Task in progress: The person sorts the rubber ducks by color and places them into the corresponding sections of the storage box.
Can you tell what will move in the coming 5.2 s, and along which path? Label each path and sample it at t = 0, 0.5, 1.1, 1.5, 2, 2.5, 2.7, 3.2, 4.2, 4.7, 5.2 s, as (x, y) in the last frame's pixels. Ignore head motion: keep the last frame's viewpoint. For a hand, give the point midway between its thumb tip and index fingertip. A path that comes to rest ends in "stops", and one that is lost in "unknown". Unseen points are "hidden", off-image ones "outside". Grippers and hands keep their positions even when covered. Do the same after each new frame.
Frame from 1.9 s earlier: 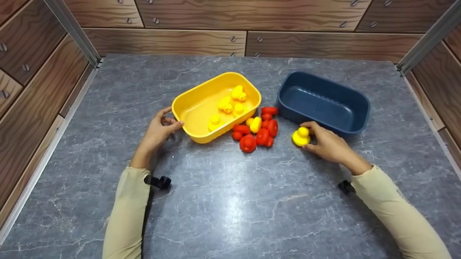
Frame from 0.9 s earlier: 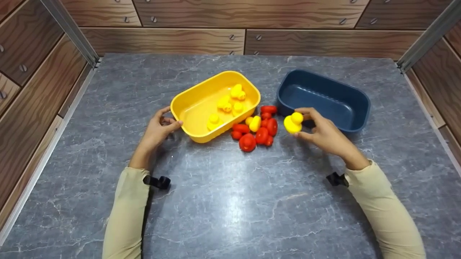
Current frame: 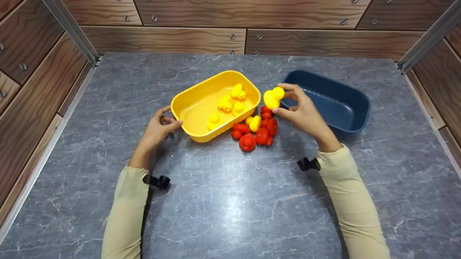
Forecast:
yellow rubber duck: (273, 98) (258, 98) (235, 100) (229, 101) (224, 114) stops
yellow rubber duck: (254, 123) (254, 123) (254, 123) (254, 123) (254, 123) (254, 123) (254, 123) (254, 123) (253, 123) (253, 122) (262, 114)
right hand: (280, 103) (265, 102) (242, 104) (237, 104) (245, 103) (262, 111) (264, 115) (261, 123) (258, 127) (259, 126) (269, 119)

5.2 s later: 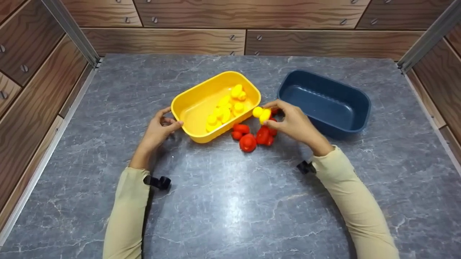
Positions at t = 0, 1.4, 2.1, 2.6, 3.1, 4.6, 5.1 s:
yellow rubber duck: (262, 114) (237, 97) (210, 109) (201, 115) (202, 129) stops
left hand: (186, 119) (185, 119) (187, 119) (186, 119) (186, 119) (204, 107) (226, 108)
right hand: (269, 119) (246, 103) (220, 114) (211, 121) (209, 124) (334, 93) (367, 93)

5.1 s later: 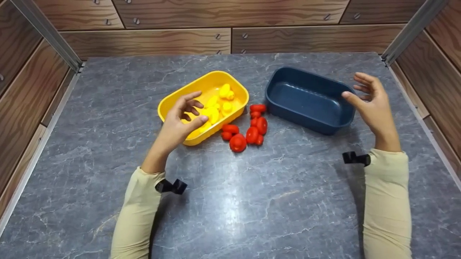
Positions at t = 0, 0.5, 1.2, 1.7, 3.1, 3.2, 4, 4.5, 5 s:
red rubber duck: (238, 143) (238, 143) (238, 143) (238, 143) (239, 143) (239, 143) (241, 138) (243, 135) (254, 131)
left hand: (213, 109) (227, 115) (244, 130) (247, 136) (245, 148) (245, 148) (246, 144) (248, 141) (258, 138)
right hand: (352, 87) (366, 94) (357, 104) (352, 108) stops

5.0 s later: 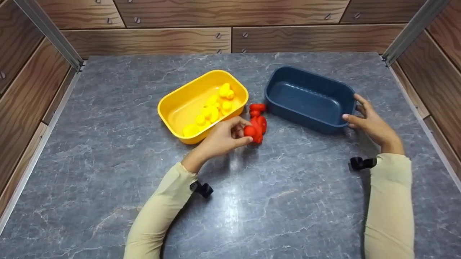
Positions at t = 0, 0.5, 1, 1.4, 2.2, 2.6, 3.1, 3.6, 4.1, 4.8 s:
red rubber duck: (253, 130) (267, 116) (282, 110) (295, 101) (296, 99) (311, 91) stops
left hand: (257, 137) (272, 124) (286, 117) (298, 108) (300, 101) (299, 102) (283, 108) (273, 120) (266, 132) (262, 137)

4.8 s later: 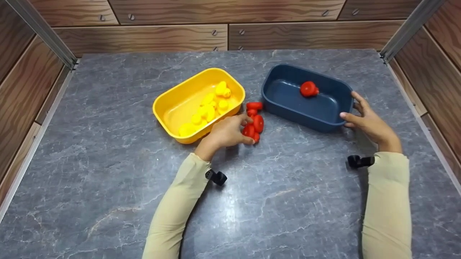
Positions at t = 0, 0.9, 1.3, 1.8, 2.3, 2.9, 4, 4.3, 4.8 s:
red rubber duck: (251, 133) (251, 135) (251, 134) (252, 136) (257, 145) (259, 141) (302, 102) (303, 91) (305, 74)
left hand: (259, 135) (257, 137) (257, 138) (258, 140) (261, 143) (263, 146) (297, 110) (299, 100) (302, 84)

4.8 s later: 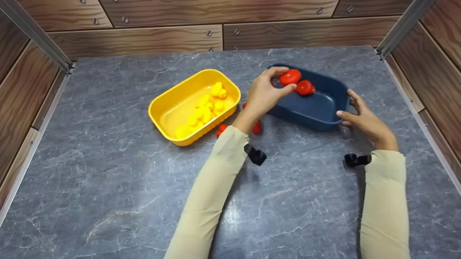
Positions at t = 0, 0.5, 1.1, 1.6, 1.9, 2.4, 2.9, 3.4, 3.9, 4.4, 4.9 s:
red rubber duck: (290, 78) (294, 83) (329, 108) stops
left hand: (297, 84) (300, 87) (293, 87) (287, 91) (279, 98) (274, 116) (268, 123) (264, 126) (263, 127) (265, 125) (269, 121)

